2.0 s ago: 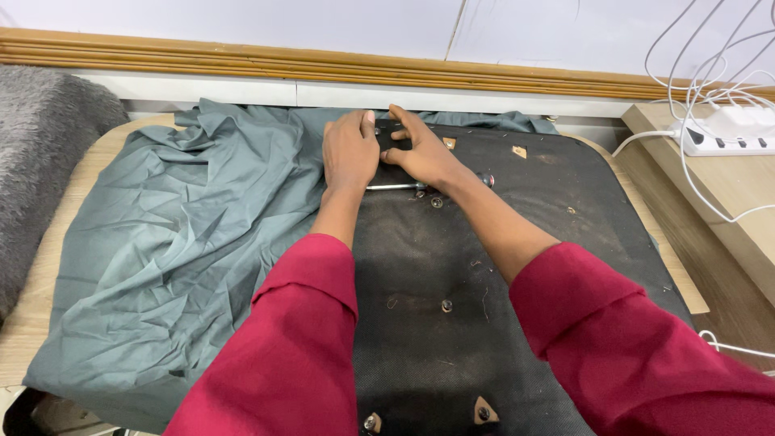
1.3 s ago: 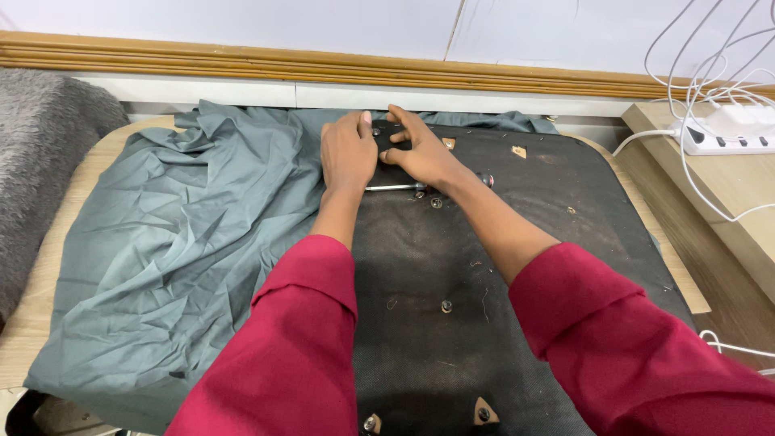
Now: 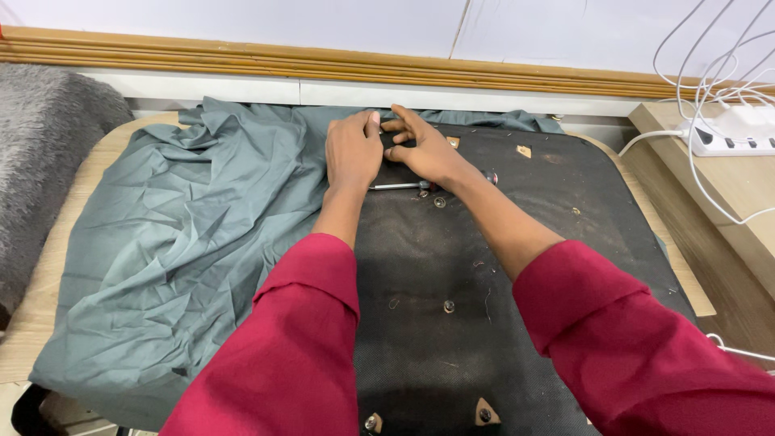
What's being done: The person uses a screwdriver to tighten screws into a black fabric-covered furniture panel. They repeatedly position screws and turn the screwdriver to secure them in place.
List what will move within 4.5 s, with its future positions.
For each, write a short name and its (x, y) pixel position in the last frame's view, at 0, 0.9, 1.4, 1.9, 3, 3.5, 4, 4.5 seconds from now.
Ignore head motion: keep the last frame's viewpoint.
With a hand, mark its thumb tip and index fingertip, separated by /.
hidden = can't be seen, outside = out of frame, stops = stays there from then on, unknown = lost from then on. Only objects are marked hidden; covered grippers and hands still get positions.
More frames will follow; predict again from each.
red and black screwdriver: (427, 184) (427, 184) (427, 184) (427, 184) (427, 184) (427, 184) (428, 166) (428, 146)
left hand: (374, 116)/(374, 119) (376, 114)/(376, 115) (375, 115)/(373, 112) (378, 120)/(378, 122) (377, 129)/(379, 126) (390, 143)/(378, 122) (445, 198)/(424, 186) (414, 146)/(402, 164)
right hand: (390, 153)/(396, 105) (391, 156)/(395, 107) (391, 157)/(394, 107) (391, 153)/(395, 105) (391, 162)/(397, 111) (394, 160)/(395, 114) (430, 136)/(432, 104) (470, 116)/(509, 88)

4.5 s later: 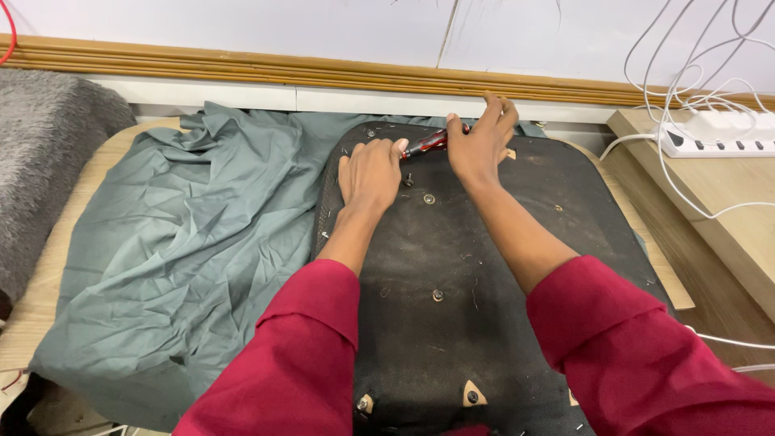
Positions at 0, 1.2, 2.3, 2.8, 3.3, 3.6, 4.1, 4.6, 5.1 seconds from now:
red and black screwdriver: (418, 147) (407, 81) (397, 78) (398, 73) (391, 74) stops
left hand: (402, 142)/(392, 160) (372, 135)/(369, 134) (373, 133)/(368, 135) (382, 145)/(361, 125) stops
right hand: (454, 116)/(488, 90) (403, 70)/(441, 18) (400, 74)/(421, 15) (389, 70)/(416, 9) (388, 72)/(408, 15) (389, 69)/(416, 8) (386, 75)/(409, 15) (373, 67)/(398, 11) (374, 70)/(401, 9)

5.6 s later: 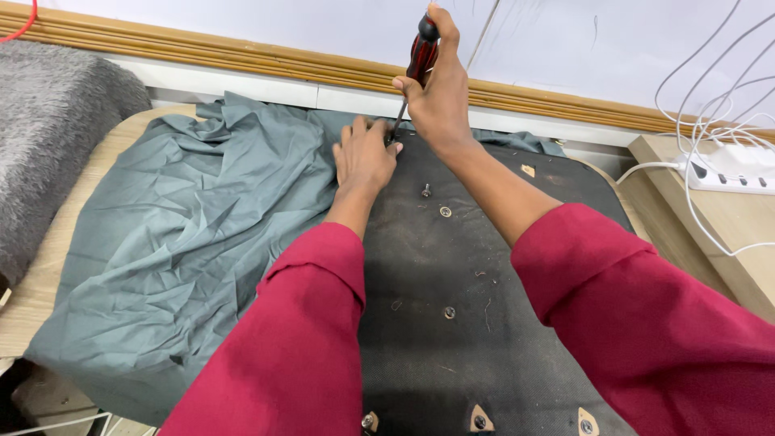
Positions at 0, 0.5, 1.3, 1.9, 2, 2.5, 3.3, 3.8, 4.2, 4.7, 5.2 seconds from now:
red and black screwdriver: (415, 75) (420, 72) (419, 75) (426, 76) (436, 83) (429, 74) (410, 74) (423, 78) (432, 79) (486, 154) (470, 174)
left hand: (399, 148)/(389, 129) (399, 118)/(399, 121) (427, 86)/(414, 75) (389, 138)/(389, 123) (387, 136)/(389, 123) (411, 101)/(416, 97) (404, 107)/(404, 97) (411, 137)/(398, 113) (386, 145)/(395, 121) (408, 136)/(409, 128) (436, 188)/(440, 186)
right hand: (399, 75)/(433, 9) outside/(428, 13) outside/(422, 5) (428, 72)/(459, 10) (432, 75)/(469, 17) (419, 84)/(452, 19) (399, 86)/(422, 16) (418, 79)/(436, 9) (418, 79)/(460, 14) (504, 152)/(539, 146) (488, 194)/(504, 185)

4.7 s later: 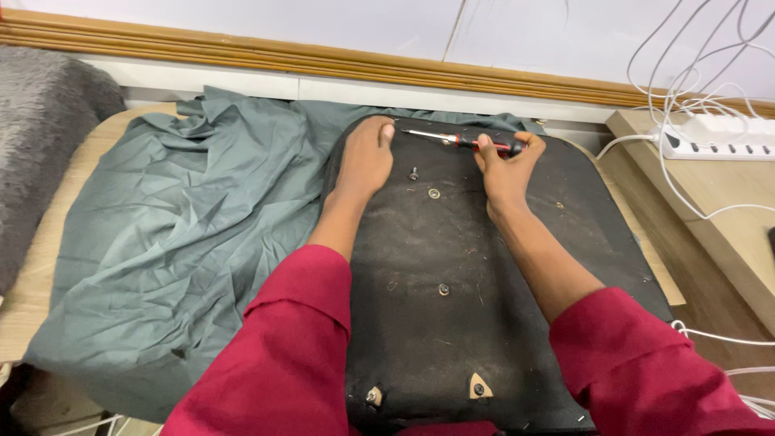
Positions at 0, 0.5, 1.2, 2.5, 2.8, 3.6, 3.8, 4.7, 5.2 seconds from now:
red and black screwdriver: (467, 140) (453, 161) (357, 164) stops
black fabric-covered seat panel: (487, 269) (487, 269) (487, 269) (426, 264) (397, 267) (403, 262) stops
small dark screw: (413, 174) (418, 176) (489, 157) (531, 156) (469, 145) (424, 125) (428, 125) (413, 121) (414, 124)
left hand: (389, 125)/(390, 118) (418, 174)/(423, 173) (474, 147)/(459, 145) (412, 133)/(386, 115) (422, 137)/(417, 132) (417, 137)/(408, 121) (419, 140)/(406, 119) (410, 139)/(408, 125) (408, 129)/(406, 121)
right hand: (482, 136)/(516, 130) (469, 179)/(484, 168) (487, 164)/(493, 161) (525, 155)/(535, 160) (464, 149)/(472, 146) (423, 126)/(425, 117) (428, 129)/(429, 119) (414, 125)/(412, 115) (412, 125)/(414, 122)

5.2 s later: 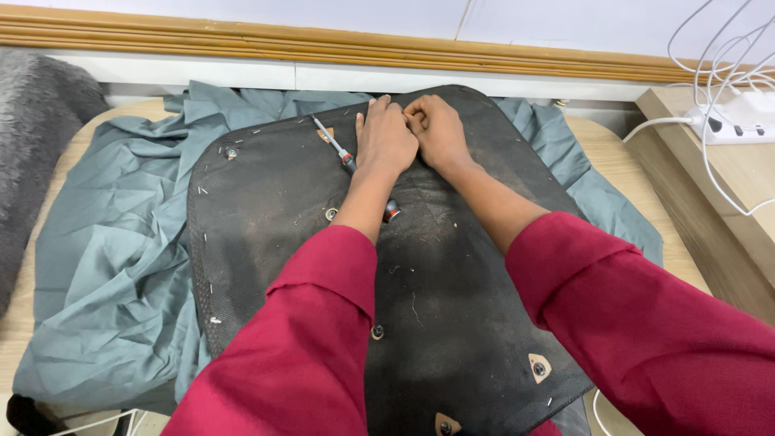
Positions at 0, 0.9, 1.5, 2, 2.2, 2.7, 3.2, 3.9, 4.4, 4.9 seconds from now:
red and black screwdriver: (350, 162) (405, 178) (441, 118) (466, 90) (458, 77) (447, 64) (452, 67) (437, 46) (440, 52) (437, 54)
left hand: (404, 122)/(402, 112) (389, 125)/(377, 85) (396, 110)/(377, 92) (396, 125)/(401, 118) (397, 124)/(403, 118) (398, 127)/(401, 114) (412, 117)/(405, 120) (409, 118)/(399, 115) (410, 118)/(402, 121) (410, 118)/(403, 120)
right hand: (409, 117)/(411, 114) (414, 143)/(408, 156) (474, 112)/(508, 98) (477, 67)/(516, 39) (468, 51)/(509, 13) (448, 46)/(489, 6) (460, 42)/(500, 9) (436, 31)/outside (439, 32)/outside (442, 40)/(469, 4)

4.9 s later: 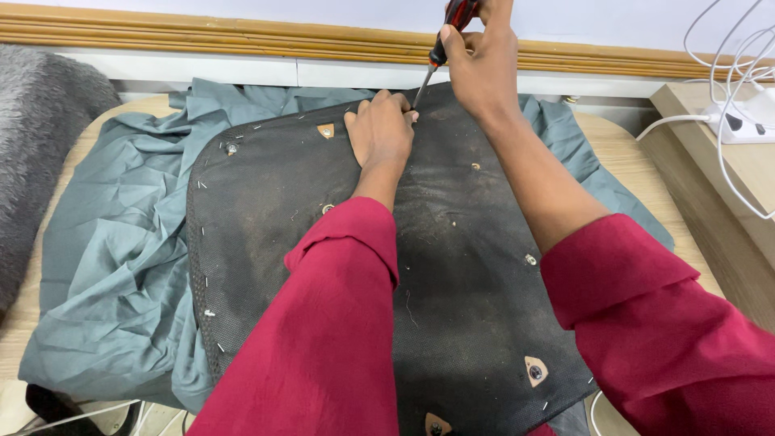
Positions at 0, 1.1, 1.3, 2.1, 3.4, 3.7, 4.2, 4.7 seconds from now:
red and black screwdriver: (442, 46) (427, 37) (437, 39) (429, 33) (431, 37) (432, 34) (439, 38) (422, 37)
left hand: (413, 113)/(407, 115) (409, 115)/(400, 111) (402, 113)/(399, 106) (396, 113)/(396, 111) (408, 118)/(403, 124) stops
right hand: (449, 30)/outside (423, 41)/outside (426, 41)/outside (428, 43)/outside (419, 45)/outside (422, 40)/outside (434, 48)/outside (413, 55)/outside

